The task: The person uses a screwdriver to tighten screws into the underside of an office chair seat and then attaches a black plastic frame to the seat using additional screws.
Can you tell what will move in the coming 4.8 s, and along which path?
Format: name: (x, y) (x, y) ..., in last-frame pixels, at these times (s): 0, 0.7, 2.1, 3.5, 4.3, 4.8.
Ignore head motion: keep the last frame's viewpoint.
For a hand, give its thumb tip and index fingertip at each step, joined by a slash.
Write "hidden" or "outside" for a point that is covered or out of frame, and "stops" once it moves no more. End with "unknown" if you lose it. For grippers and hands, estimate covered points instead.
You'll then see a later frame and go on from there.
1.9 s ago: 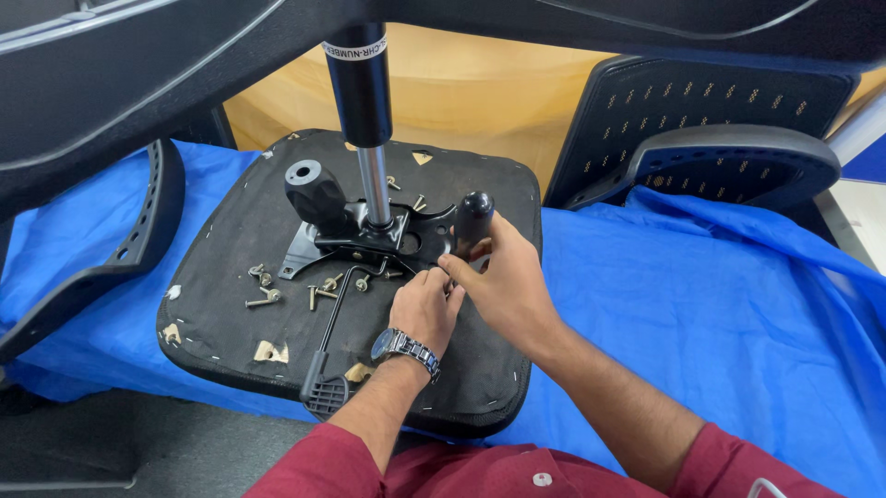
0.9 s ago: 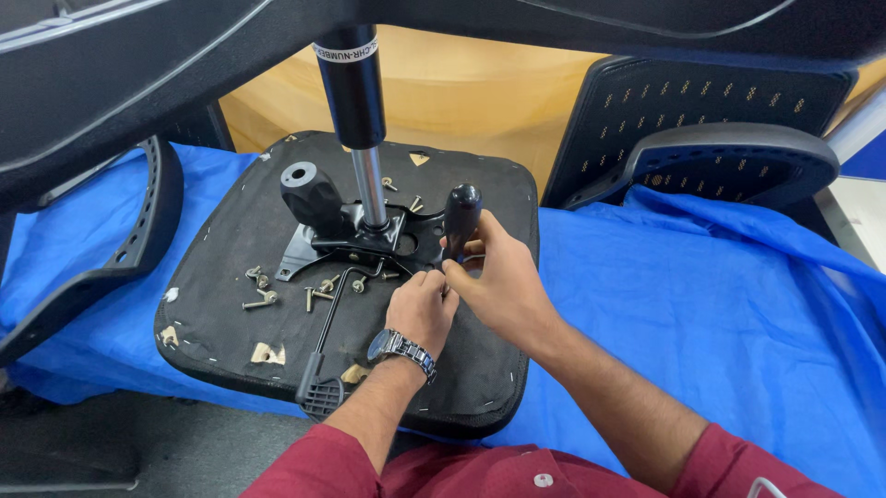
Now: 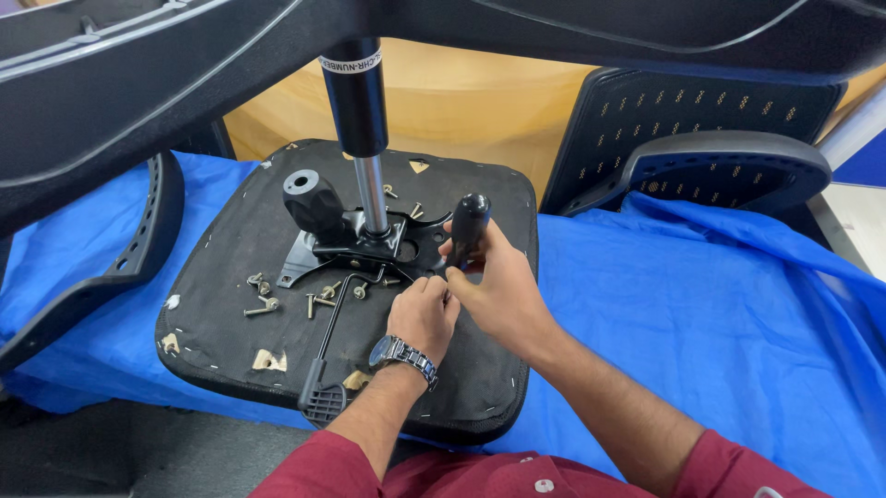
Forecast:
right hand: (446, 269)/(449, 229) (447, 266)/(451, 226) (458, 263)/(472, 236) (435, 267)/(456, 244) (455, 262)/(460, 218) (449, 267)/(459, 230)

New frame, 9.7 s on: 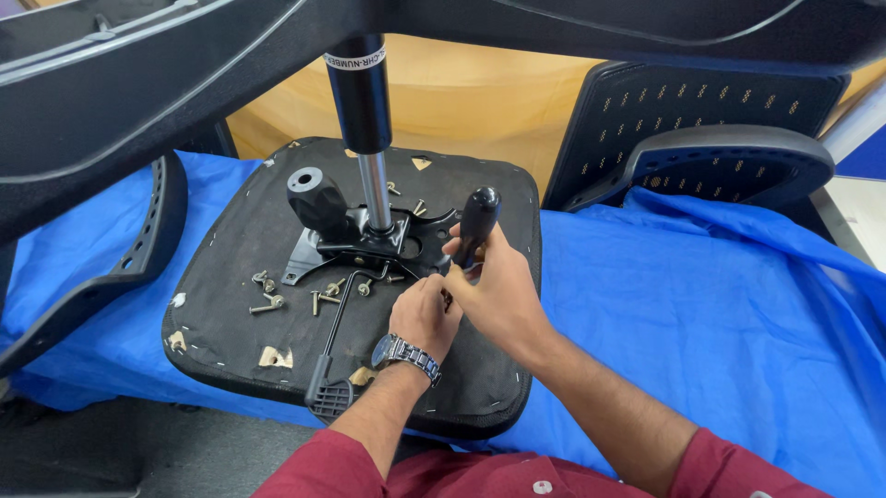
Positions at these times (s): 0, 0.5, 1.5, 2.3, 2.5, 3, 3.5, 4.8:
black-handled screwdriver: (468, 243) (455, 243) (458, 245) (455, 247) (457, 240) (449, 246) (461, 245) (450, 244)
right hand: (449, 267)/(458, 230) (439, 267)/(449, 236) (436, 272)/(450, 249) (437, 273)/(451, 249) (445, 262)/(451, 232) (441, 267)/(446, 238) (444, 266)/(449, 235) (438, 265)/(441, 233)

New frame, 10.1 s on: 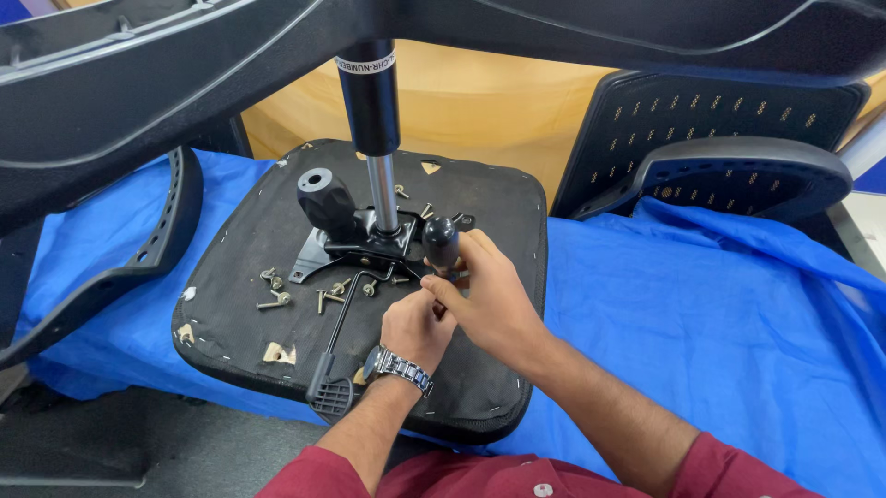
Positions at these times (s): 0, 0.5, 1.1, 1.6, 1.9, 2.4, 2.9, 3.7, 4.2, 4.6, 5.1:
black-handled screwdriver: (440, 263) (437, 259) (496, 291) (484, 311) (459, 327) (410, 297) (372, 276) (307, 286) (309, 282) (292, 268) (291, 265)
metal screw: hidden (440, 317) (449, 302) (436, 326) (430, 317) (380, 298) (356, 270) (253, 261) (256, 254) hidden hidden
left hand: (452, 307)/(441, 313) (454, 310)/(450, 306) (447, 307)/(448, 299) (447, 324)/(447, 321) (432, 319)/(434, 317) (386, 293)/(395, 275) (341, 264)/(360, 254) (253, 263)/(259, 255) (254, 258)/(252, 253) (254, 260)/(259, 257) (173, 246)/(232, 272)
right hand: (426, 281)/(432, 257) (432, 282)/(435, 248) (478, 284)/(483, 272) (467, 303)/(474, 295) (443, 318)/(445, 314) (396, 275)/(390, 277) (365, 247)/(359, 262) (279, 277)/(290, 269) (285, 275)/(297, 267) (273, 245)/(274, 260) (267, 248)/(272, 261)

